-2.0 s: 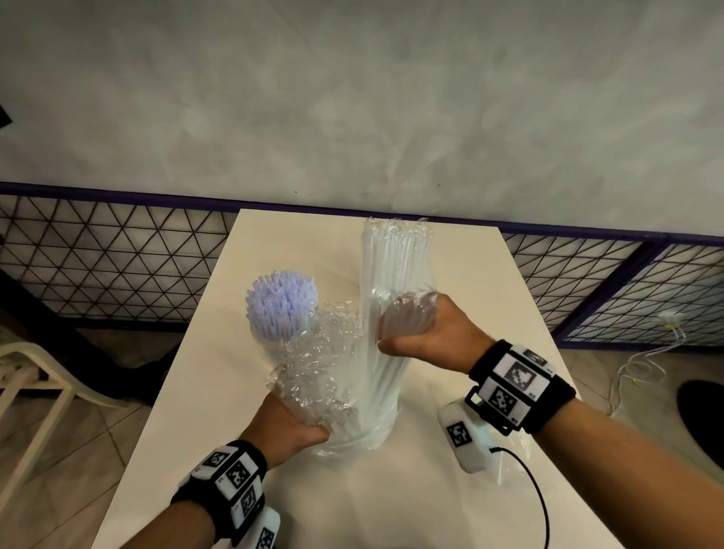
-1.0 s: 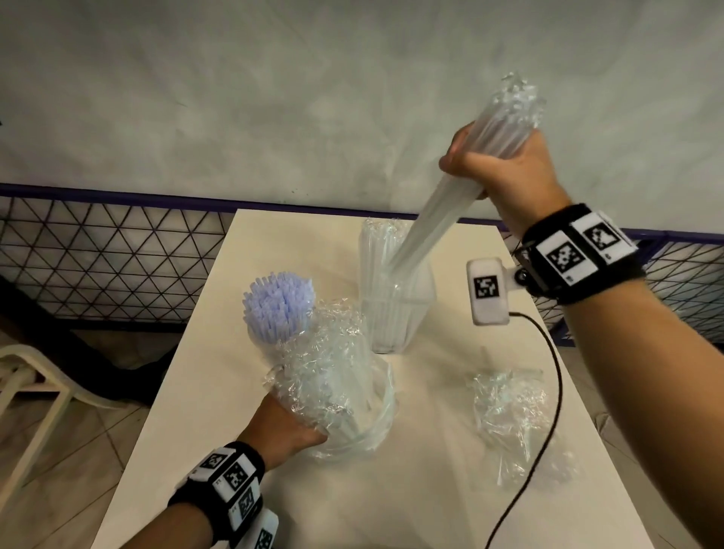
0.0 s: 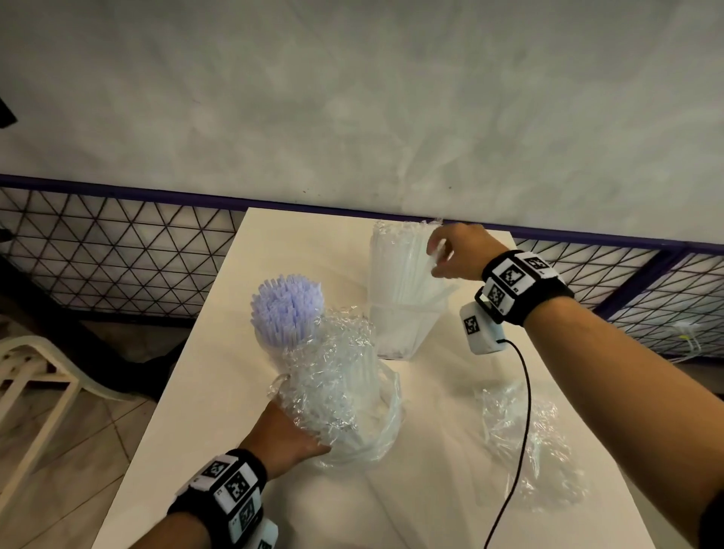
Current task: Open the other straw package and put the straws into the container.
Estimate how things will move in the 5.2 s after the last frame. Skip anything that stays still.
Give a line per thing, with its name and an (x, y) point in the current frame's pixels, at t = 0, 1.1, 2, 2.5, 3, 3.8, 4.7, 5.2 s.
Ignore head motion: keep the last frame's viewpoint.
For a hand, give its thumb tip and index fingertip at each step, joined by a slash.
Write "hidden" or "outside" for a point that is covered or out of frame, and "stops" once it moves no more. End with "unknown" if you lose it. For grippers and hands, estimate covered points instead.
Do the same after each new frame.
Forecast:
handful of clear wrapped straws: hidden hidden hidden hidden hidden (384, 371) (394, 354) (413, 301)
left hand: (331, 455)/(324, 415) (341, 445)/(332, 406) (339, 451)/(314, 411) (341, 451)/(327, 397) (335, 446)/(317, 412) (334, 452)/(318, 386) (348, 453)/(344, 386) unknown
right hand: (437, 271)/(434, 251) (384, 249)/(369, 243) (417, 267)/(406, 221) (419, 256)/(420, 240) (417, 247)/(396, 244) (367, 381)/(362, 343) (373, 346)/(371, 339) (392, 278)/(397, 270)

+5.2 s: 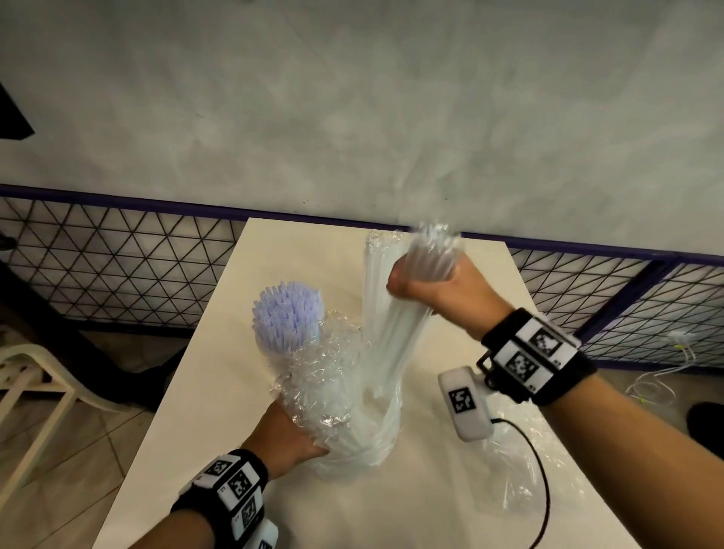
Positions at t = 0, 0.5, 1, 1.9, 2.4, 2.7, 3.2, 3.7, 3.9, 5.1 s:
large bundle of clear wrapped straws: (327, 389) (327, 388) (326, 388) (324, 385) (329, 386) (329, 382) (341, 380) (341, 402) (343, 398) (332, 397)
handful of clear wrapped straws: (411, 306) (435, 243) hidden hidden hidden hidden hidden hidden hidden hidden
right hand: (390, 284)/(395, 276) (419, 214)/(430, 204) (406, 263)/(407, 230) (401, 257)/(390, 228) (430, 264)/(396, 230) (421, 383)/(389, 313) (332, 451)/(372, 321) (344, 439)/(351, 349) (345, 431)/(355, 346) (376, 390)/(383, 385)

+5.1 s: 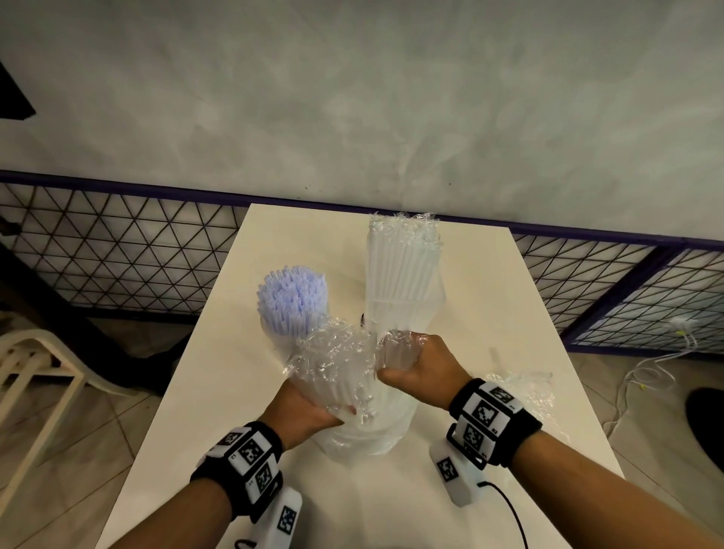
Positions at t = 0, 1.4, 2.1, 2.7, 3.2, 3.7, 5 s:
large bundle of clear wrapped straws: (337, 378) (337, 375) (333, 367) (338, 366) (339, 363) (338, 360) (337, 356)
handful of clear wrapped straws: (394, 371) (401, 362) (399, 368) (397, 374) (412, 339) (468, 217) hidden
left hand: (360, 424)/(351, 384) (355, 427)/(354, 404) (347, 405)/(347, 388) (353, 410)/(344, 385) (356, 413)/(343, 370) (348, 410)/(342, 374) (366, 412)/(355, 386)
right hand: (380, 372)/(387, 366) (388, 370)/(376, 352) (338, 430)/(331, 387) (377, 368)/(372, 355) (389, 310)/(396, 296) (459, 178)/(478, 158) (372, 262)/(377, 197)

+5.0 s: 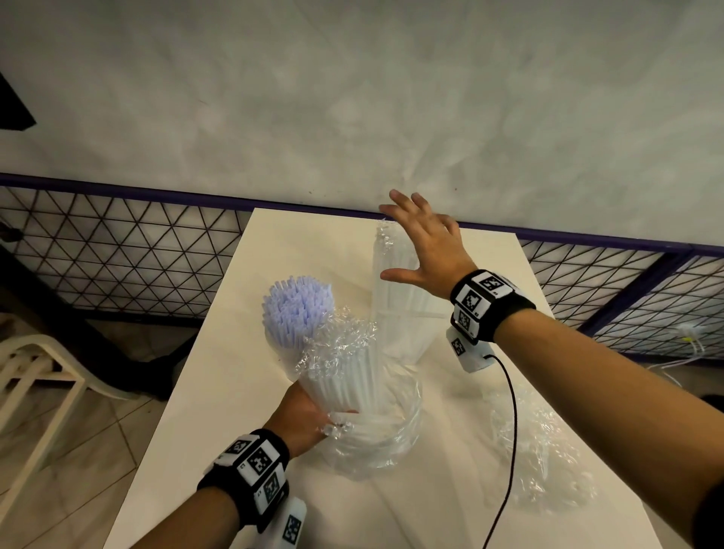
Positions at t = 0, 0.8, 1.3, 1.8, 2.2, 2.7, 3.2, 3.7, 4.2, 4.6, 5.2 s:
large bundle of clear wrapped straws: (344, 370) (343, 368) (344, 368) (344, 370) (341, 366) (341, 376) (341, 393) stops
handful of clear wrapped straws: hidden hidden hidden hidden hidden (397, 385) (398, 384) (404, 378) (471, 239) (414, 242) (393, 295)
left hand: (373, 430)/(361, 401) (357, 427)/(347, 389) (360, 422)/(348, 385) (354, 422)/(338, 411) (341, 412)/(341, 395) (359, 417)/(348, 383) (355, 434)/(354, 405) (347, 430)/(349, 417) (352, 434)/(353, 408) stops
right hand: (380, 273)/(385, 207) (369, 280)/(366, 237) (405, 282)/(409, 252) (395, 270)/(376, 255) (378, 418)/(359, 389) (390, 398)/(395, 395) (377, 394)/(383, 369) (383, 378)/(386, 367) (458, 211)/(462, 197) (393, 224)/(405, 204) (385, 274)/(377, 238)

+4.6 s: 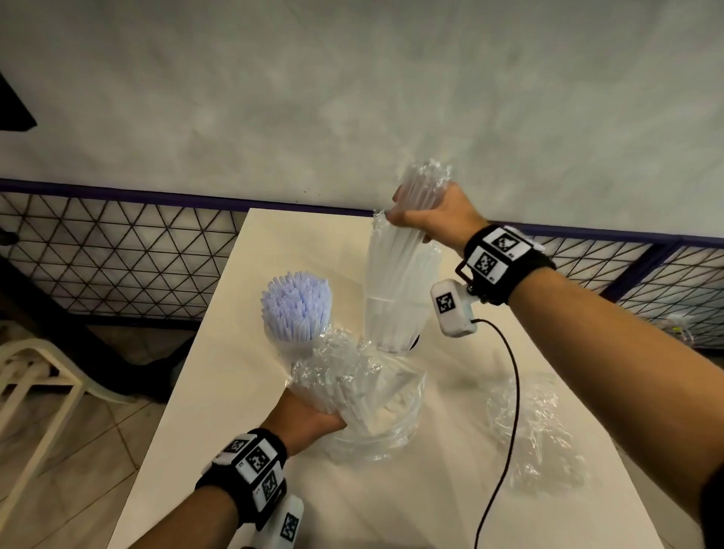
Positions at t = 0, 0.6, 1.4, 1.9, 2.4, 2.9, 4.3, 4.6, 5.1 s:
large bundle of clear wrapped straws: (339, 379) (338, 381) (339, 381) (338, 378) (344, 374) (368, 373) (368, 390) (365, 379) (359, 373)
handful of clear wrapped straws: (407, 235) (389, 288) hidden hidden hidden hidden hidden hidden hidden
left hand: (349, 424)/(349, 401) (350, 421)/(349, 401) (351, 421)/(350, 395) (352, 419)/(351, 396) (367, 423)/(357, 374) (369, 420)/(367, 375) (368, 424)/(365, 379) (378, 417)/(369, 370) (377, 406)/(367, 371)
right hand: (387, 218)/(398, 198) (380, 268)/(372, 233) (377, 275)/(374, 238) (406, 250)/(382, 224) (372, 474)/(389, 340) (363, 389)/(372, 340) (382, 414)/(376, 380) (370, 403)/(363, 364) (372, 396)/(363, 373)

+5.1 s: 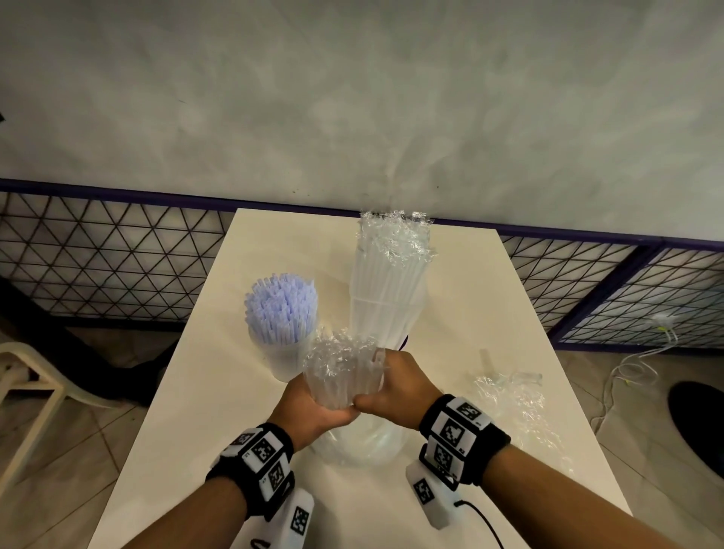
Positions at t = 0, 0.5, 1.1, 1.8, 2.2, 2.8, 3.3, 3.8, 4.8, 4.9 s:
large bundle of clear wrapped straws: (345, 376) (347, 377) (326, 381) (325, 380) (326, 381) (331, 381) (329, 374) (319, 372) stops
handful of clear wrapped straws: hidden hidden (379, 380) (385, 378) (380, 380) (379, 374) (383, 363) (449, 210) (412, 214) (416, 212)
left hand: (363, 410)/(353, 374) (356, 409)/(352, 377) (354, 412)/(347, 377) (351, 407)/(339, 379) (352, 408)/(342, 379) (358, 421)/(347, 387) (354, 405)/(344, 385) (343, 404)/(329, 384) stops
right hand: (357, 399)/(348, 376) (350, 402)/(350, 356) (350, 394)/(356, 379) (349, 391)/(367, 369) (358, 393)/(359, 378) (351, 385)/(357, 373) (358, 366)/(361, 359) (416, 208)/(425, 185) (396, 197)/(409, 184) (401, 192)/(417, 183)

